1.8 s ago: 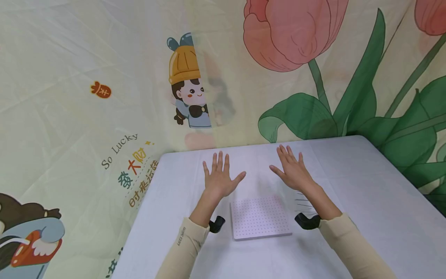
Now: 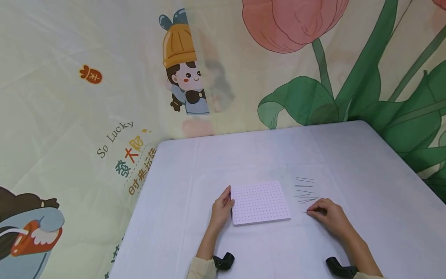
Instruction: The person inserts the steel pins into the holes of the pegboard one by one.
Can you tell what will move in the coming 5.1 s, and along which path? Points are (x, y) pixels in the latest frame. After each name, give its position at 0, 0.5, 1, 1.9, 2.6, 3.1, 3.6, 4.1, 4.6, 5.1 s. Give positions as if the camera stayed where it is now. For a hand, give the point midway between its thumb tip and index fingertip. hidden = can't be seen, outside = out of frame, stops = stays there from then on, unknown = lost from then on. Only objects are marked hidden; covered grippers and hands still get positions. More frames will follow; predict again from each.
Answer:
thin steel pin: (306, 212) (305, 204) (260, 206) (244, 212) stops
right hand: (308, 213) (305, 207) (263, 203) (244, 210) (245, 214) (246, 211) (304, 197) (307, 201) stops

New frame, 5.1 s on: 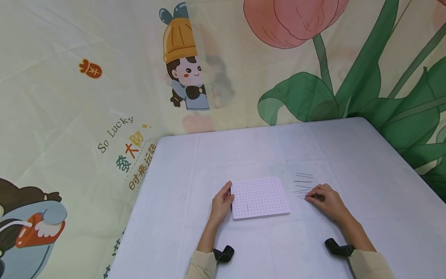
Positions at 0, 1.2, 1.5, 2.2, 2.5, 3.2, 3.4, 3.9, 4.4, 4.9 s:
thin steel pin: (305, 199) (277, 186) (258, 192) (246, 203) stops
right hand: (306, 199) (277, 189) (257, 192) (245, 202) (245, 204) (245, 206) (245, 206) (245, 203) (266, 193) (308, 193)

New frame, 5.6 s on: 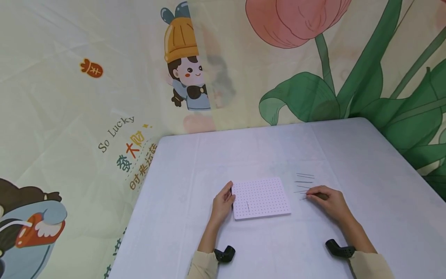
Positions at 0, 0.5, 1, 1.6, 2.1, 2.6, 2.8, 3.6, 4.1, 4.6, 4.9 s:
thin steel pin: (306, 198) (306, 197) (306, 197) (306, 198) (289, 187) (257, 199) (249, 201) stops
right hand: (307, 197) (307, 198) (307, 199) (306, 198) (288, 189) (258, 197) (250, 199) (245, 202) (246, 202) (246, 201) (250, 197)

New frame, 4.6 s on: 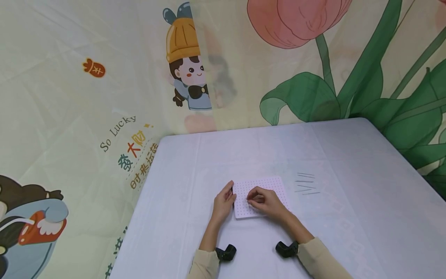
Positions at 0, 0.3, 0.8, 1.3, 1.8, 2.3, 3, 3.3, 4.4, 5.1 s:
thin steel pin: (311, 193) (311, 193) (311, 193) (311, 193) (310, 194) (309, 195) (308, 187) (297, 184) (249, 195) (246, 194)
right hand: (248, 200) (252, 197) (295, 186) (313, 191) (310, 193) (310, 194) (308, 187) (296, 185) (250, 193) (245, 196)

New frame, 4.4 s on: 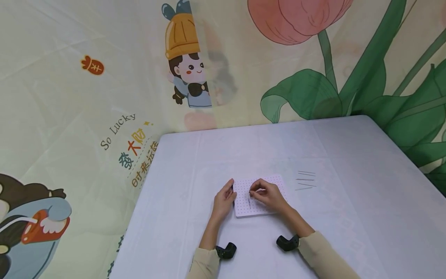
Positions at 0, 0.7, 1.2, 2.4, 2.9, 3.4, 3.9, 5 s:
right hand: (250, 192) (246, 195) (246, 196) (247, 196) (247, 197) (248, 195) (249, 193) (305, 187)

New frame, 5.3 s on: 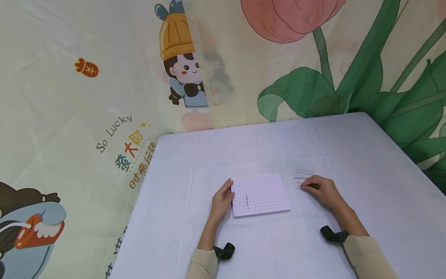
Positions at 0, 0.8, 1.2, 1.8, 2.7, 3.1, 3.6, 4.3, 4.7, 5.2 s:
thin steel pin: (300, 188) (301, 191) (301, 184) (271, 186) (243, 193) stops
right hand: (302, 188) (302, 191) (302, 185) (272, 183) (244, 192) (243, 193) (243, 194) (243, 193) (246, 189) (282, 177)

